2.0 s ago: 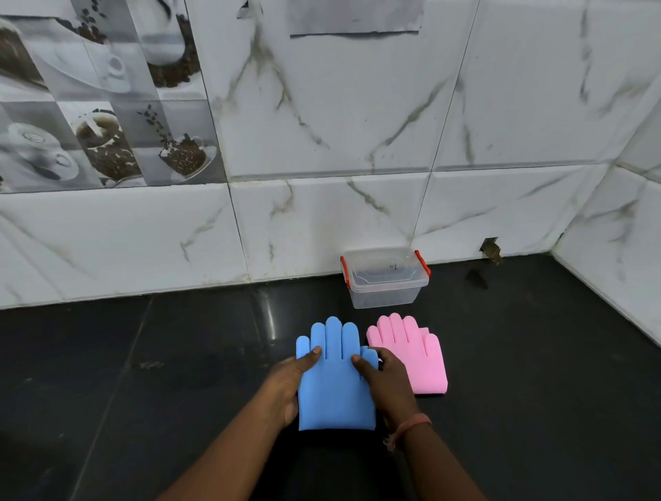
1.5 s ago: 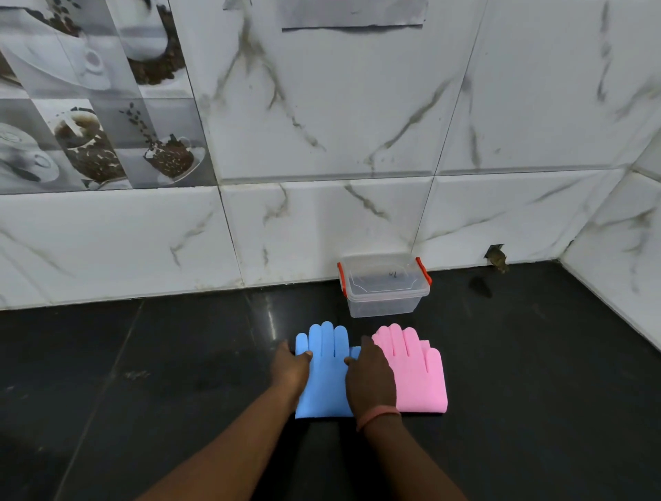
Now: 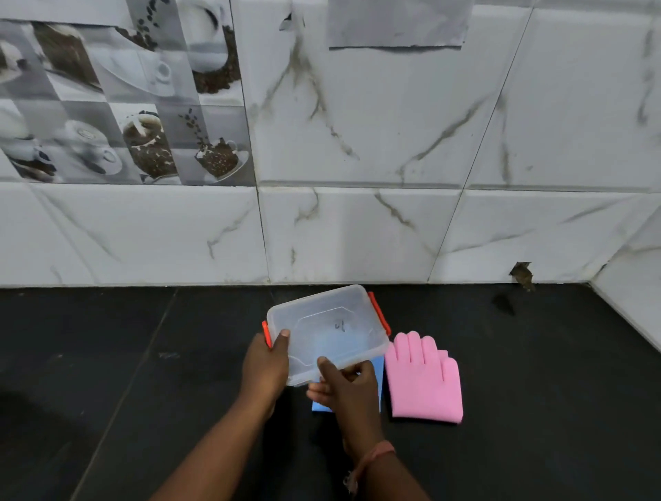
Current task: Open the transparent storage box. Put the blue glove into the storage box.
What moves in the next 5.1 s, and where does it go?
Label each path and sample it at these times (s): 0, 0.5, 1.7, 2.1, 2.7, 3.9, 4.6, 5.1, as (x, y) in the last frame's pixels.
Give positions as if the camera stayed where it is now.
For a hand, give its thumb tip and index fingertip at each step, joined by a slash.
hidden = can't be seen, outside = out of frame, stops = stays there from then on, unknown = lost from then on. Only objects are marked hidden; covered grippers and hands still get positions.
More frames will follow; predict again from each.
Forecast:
blue rubber glove: (351, 364) (351, 364) (351, 364) (351, 364) (351, 364) (351, 364) (344, 366) (341, 352)
transparent storage box: (327, 339) (306, 441) (305, 448) (312, 455) (319, 448) (319, 442) stops
transparent box lid: (327, 332) (300, 441) (296, 447) (294, 438) (309, 397) (296, 295) (294, 309) (294, 309)
left hand: (284, 329)/(286, 335) (243, 399)/(254, 427) (248, 392)/(269, 400) (225, 393)/(271, 397) (258, 402)/(273, 404) (253, 305)/(269, 298) (328, 346)/(317, 349) (334, 346)/(338, 341)
right hand: (319, 359)/(336, 362) (364, 406)/(362, 399) outside/(270, 392) (268, 487)/(274, 388) (288, 423)/(299, 348) (342, 298)/(334, 303) (341, 351)/(357, 341) (344, 340)/(354, 327)

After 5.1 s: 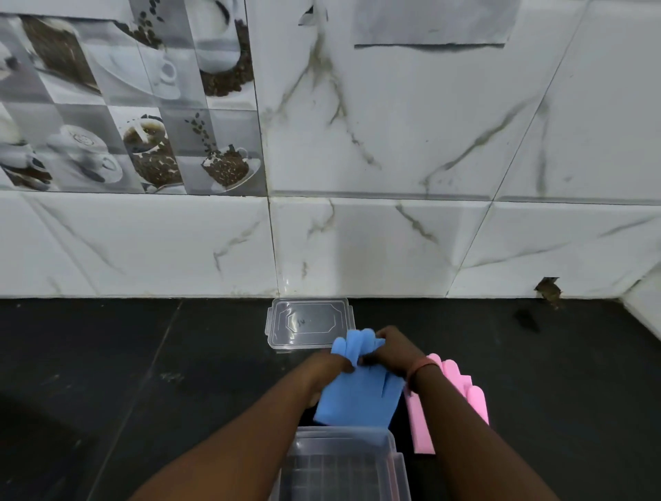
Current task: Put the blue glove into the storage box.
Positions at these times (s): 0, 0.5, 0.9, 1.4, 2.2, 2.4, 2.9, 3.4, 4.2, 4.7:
blue rubber glove: (362, 384) (338, 356) (320, 495) outside outside outside outside outside outside outside
transparent storage box: (339, 473) (339, 473) (339, 473) (339, 473) (339, 473) (339, 473) (326, 485) (330, 498) (324, 479) (328, 461)
left hand: (352, 373)/(355, 366) (333, 337)/(339, 324) (283, 405)/(311, 401) (316, 477)/(319, 470) (299, 457)/(269, 420) (316, 497)/(314, 389) outside/(306, 401) (305, 436)/(298, 457) outside/(312, 441) outside/(308, 425)
right hand: (361, 364)/(372, 350) (388, 341)/(383, 341) (363, 435)/(362, 403) (357, 478)/(358, 454) (349, 437)/(347, 418) (350, 438)/(345, 419) (350, 449)/(337, 428) (351, 449)/(344, 436) (351, 431)/(340, 415) (341, 473)/(337, 417)

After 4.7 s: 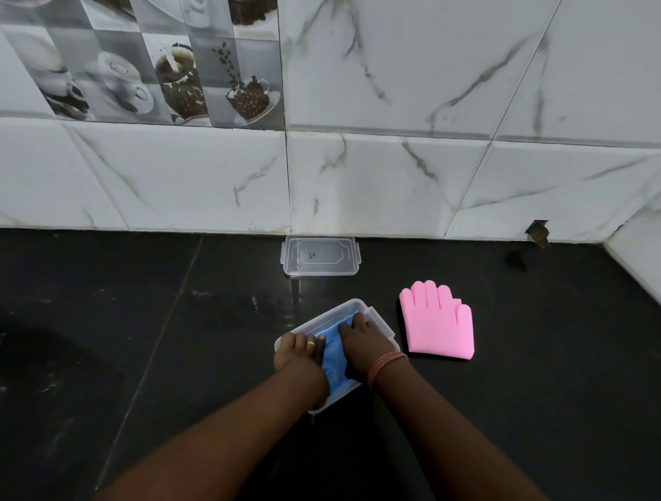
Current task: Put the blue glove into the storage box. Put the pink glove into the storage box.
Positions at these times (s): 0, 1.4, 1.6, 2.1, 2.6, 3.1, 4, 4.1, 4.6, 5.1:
blue rubber glove: (335, 359) (346, 347) (362, 340) (362, 340) (362, 340) (362, 340) (362, 340) (362, 340) hidden hidden
pink rubber glove: (438, 322) (438, 322) (438, 322) (435, 312) (450, 290) (374, 309) (347, 321) (348, 325) (339, 321) (342, 316)
transparent storage box: (337, 355) (340, 345) (339, 331) stops
left hand: (315, 388)/(321, 325) (329, 310)/(331, 310) (367, 282)/(368, 286) (434, 317)/(409, 307) (444, 292)/(440, 292) (344, 255)/(360, 275) (325, 316)/(327, 310) (330, 323)/(329, 310) (325, 319)/(310, 288) (336, 332)/(340, 302)
right hand: (348, 361)/(345, 323) (350, 309)/(346, 315) (398, 286)/(386, 285) (440, 328)/(452, 326) (460, 289)/(452, 283) (381, 293)/(370, 287) (379, 301)/(372, 294) (381, 304)/(372, 298) (362, 306)/(365, 293) (357, 330)/(344, 299)

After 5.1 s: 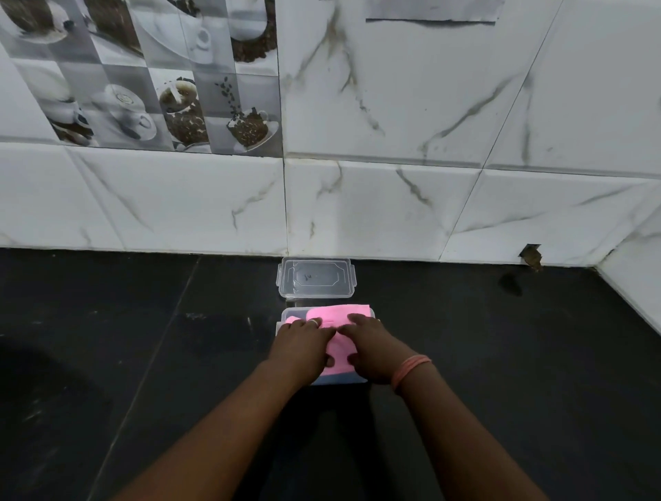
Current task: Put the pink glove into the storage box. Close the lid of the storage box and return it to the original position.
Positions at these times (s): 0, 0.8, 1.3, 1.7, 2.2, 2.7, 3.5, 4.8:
pink rubber glove: (337, 341) (322, 342) (325, 338) stops
transparent box lid: (316, 278) (316, 278) (316, 278) (316, 278) (315, 276) (328, 259) (331, 339) (327, 338)
left hand: (330, 358)/(335, 326) (290, 341)/(293, 339) (306, 352)/(311, 337) (292, 289)/(292, 302) (284, 281)/(281, 284) (264, 235)/(298, 251) (292, 327)/(285, 303) (293, 320)/(285, 337)
right hand: (351, 356)/(339, 323) (336, 350)/(323, 326) (330, 357)/(314, 325) (339, 285)/(335, 293) (342, 283)/(348, 283) (394, 242)/(362, 249) (372, 338)/(378, 314) (374, 317)/(378, 317)

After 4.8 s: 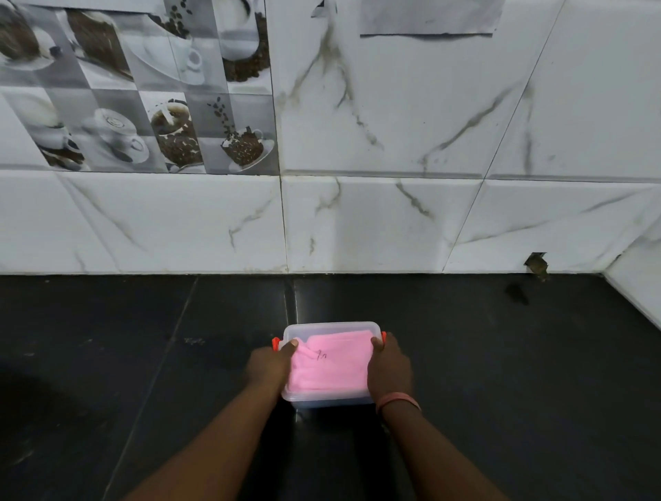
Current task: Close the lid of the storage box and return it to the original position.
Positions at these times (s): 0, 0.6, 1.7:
pink rubber glove: (332, 363) (333, 360) (337, 276)
transparent storage box: (332, 370) (333, 368) (337, 285)
transparent box lid: (332, 361) (333, 359) (337, 274)
left hand: (295, 345)/(287, 362) (283, 338)/(282, 353) (296, 263)/(299, 271)
right hand: (379, 338)/(383, 336) (376, 342)/(379, 345) (377, 275)/(380, 258)

